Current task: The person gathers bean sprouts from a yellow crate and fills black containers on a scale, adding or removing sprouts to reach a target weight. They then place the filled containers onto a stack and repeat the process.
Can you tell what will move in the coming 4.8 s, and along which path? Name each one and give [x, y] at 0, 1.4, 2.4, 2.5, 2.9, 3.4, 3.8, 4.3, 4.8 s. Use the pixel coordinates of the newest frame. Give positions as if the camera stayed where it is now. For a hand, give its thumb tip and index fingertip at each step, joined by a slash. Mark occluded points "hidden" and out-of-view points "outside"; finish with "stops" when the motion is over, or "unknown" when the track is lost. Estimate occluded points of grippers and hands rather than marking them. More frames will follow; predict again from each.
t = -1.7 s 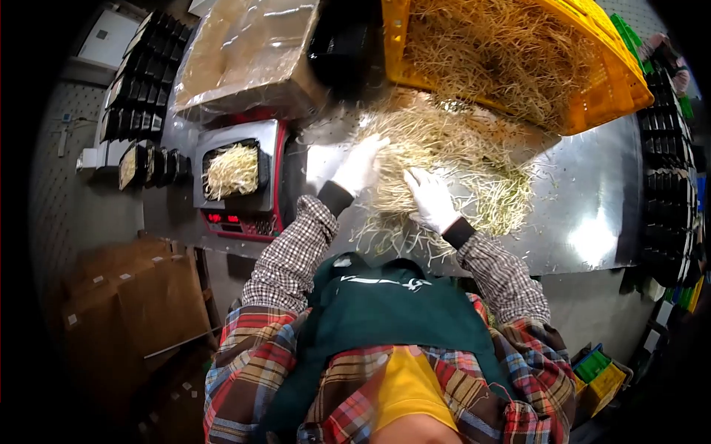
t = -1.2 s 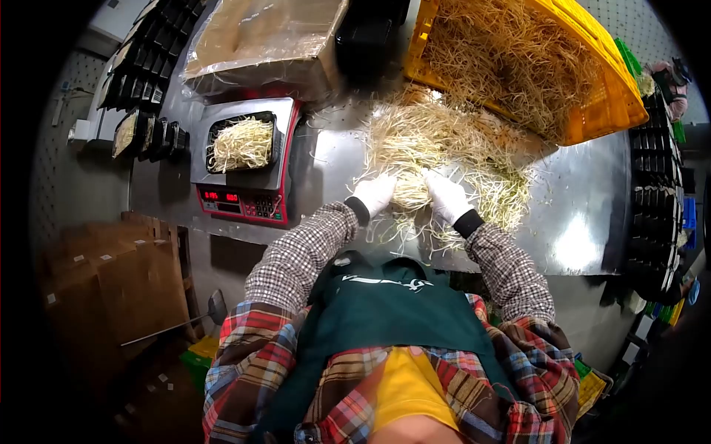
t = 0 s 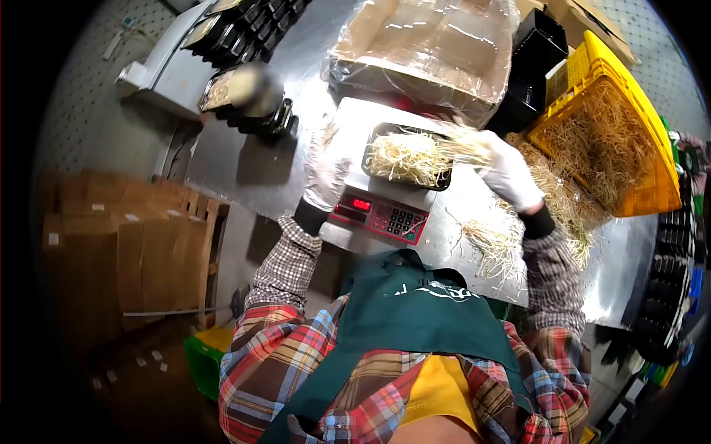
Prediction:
handful of bean sprouts: [464, 147] [408, 149] hidden hidden hidden hidden hidden hidden hidden
small tuft of bean sprouts: hidden hidden [450, 115] [417, 134] hidden hidden hidden hidden hidden
left hand: [356, 160]/[334, 120] [348, 150]/[356, 107] [375, 125]/[376, 103] [358, 126]/[363, 113] [393, 131]/[384, 100] [407, 132]/[409, 116] [384, 144]/[380, 106] [393, 152]/[410, 122] [403, 156]/[406, 122]
right hand: [473, 159]/[471, 140] [436, 180]/[448, 118] [467, 135]/[466, 130] [436, 139]/[434, 125] [423, 145]/[424, 116] [410, 135]/[411, 123] [441, 146]/[451, 122] [409, 146]/[417, 125] [415, 157]/[419, 124]

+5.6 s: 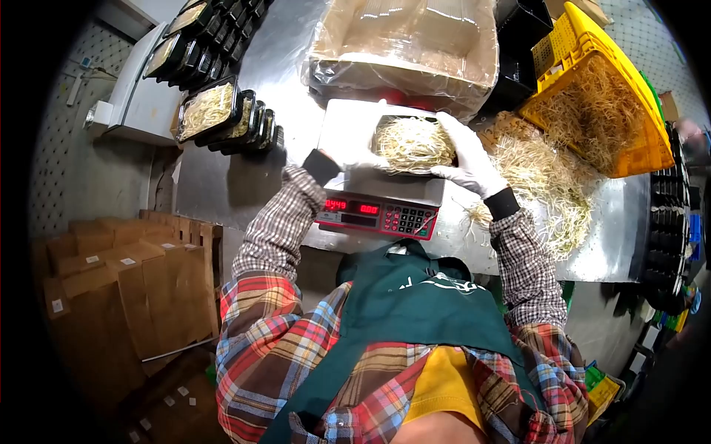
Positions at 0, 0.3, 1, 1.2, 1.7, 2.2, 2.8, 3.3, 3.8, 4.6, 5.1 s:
black tray of bean sprouts: [413, 144] [413, 144] [413, 144] [413, 144] [413, 144] [413, 144] [413, 144] [413, 144] [413, 144] [406, 154] [390, 154]
clear plastic lid: hidden hidden hidden hidden hidden [399, 48] [416, 86] [425, 147] [426, 149] [405, 148] [376, 149]
left hand: [383, 164]/[383, 110] [413, 139]/[405, 105] [410, 140]/[411, 118] [348, 140]/[361, 133] [269, 209]/[280, 200] [291, 194]/[303, 186] [381, 115]/[353, 75] [425, 144]/[414, 119] [423, 149]/[412, 119] [368, 163]/[366, 171] [361, 168]/[359, 166]
right hand: [437, 167]/[442, 118] [441, 136]/[441, 116] [449, 86]/[445, 81] [444, 50]/[449, 41] [405, 65]/[406, 50] [419, 52]/[418, 51] [463, 91]/[455, 82] [452, 132]/[455, 129] [451, 148]/[463, 143] [406, 122]/[418, 97] [402, 117]/[406, 95]

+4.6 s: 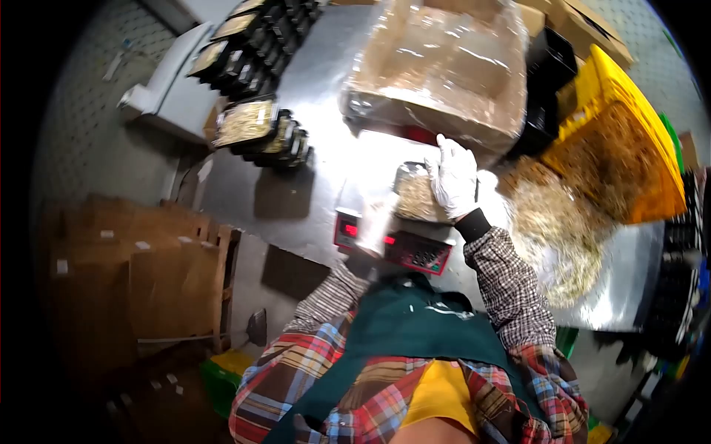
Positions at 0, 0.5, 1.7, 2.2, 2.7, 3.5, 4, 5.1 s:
black tray of bean sprouts: [428, 193] [412, 192] [250, 126] [206, 99] [210, 90] [197, 87] stops
clear plastic lid: [428, 190] [403, 188] [245, 121] [203, 96] [207, 87] [193, 84] stops
stack of filled black trays: [263, 133] [263, 133] [268, 142] [227, 112] stops
left hand: [392, 197]/[389, 204] [385, 201]/[383, 199] [238, 110]/[224, 94] [198, 88]/[191, 75] [202, 80]/[197, 66] [195, 75]/[196, 69] [368, 111]/[351, 70] [527, 200]/[532, 183]
right hand: [431, 163]/[445, 140] [429, 158]/[434, 138] [301, 148]/[303, 150] [251, 116]/[255, 118] [255, 116]/[259, 119] [400, 182]/[400, 173] [502, 285]/[530, 252] [556, 212]/[558, 185]

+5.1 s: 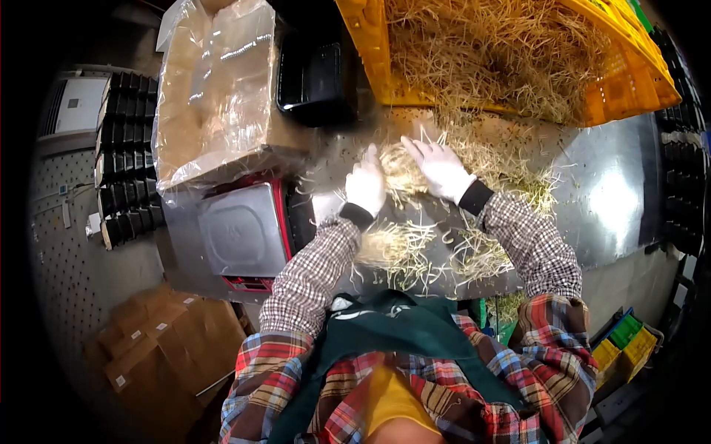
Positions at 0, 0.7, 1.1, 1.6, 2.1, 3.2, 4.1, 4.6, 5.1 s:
black plastic tray: hidden hidden hidden hidden [308, 7] [279, 231] [239, 253] [250, 240] [250, 240]
bunch of bean sprouts: [400, 166] [407, 159] [388, 179] [394, 194] [440, 189] [303, 209] [285, 209] [303, 200] [289, 203]
left hand: [374, 175]/[371, 150] [367, 224]/[369, 188] [371, 218]/[372, 214] [304, 95]/[299, 92] [289, 36]/[284, 30] [248, 255]/[250, 234] [215, 261]/[194, 233] [257, 254]/[245, 229] [203, 249]/[194, 227]
right hand: [431, 166]/[408, 135] [421, 185]/[420, 144] [374, 220]/[385, 156] [393, 207]/[379, 161] [432, 182]/[427, 174] [253, 245]/[230, 232] [262, 255]/[222, 224] [257, 244]/[271, 239] [243, 261]/[237, 247]

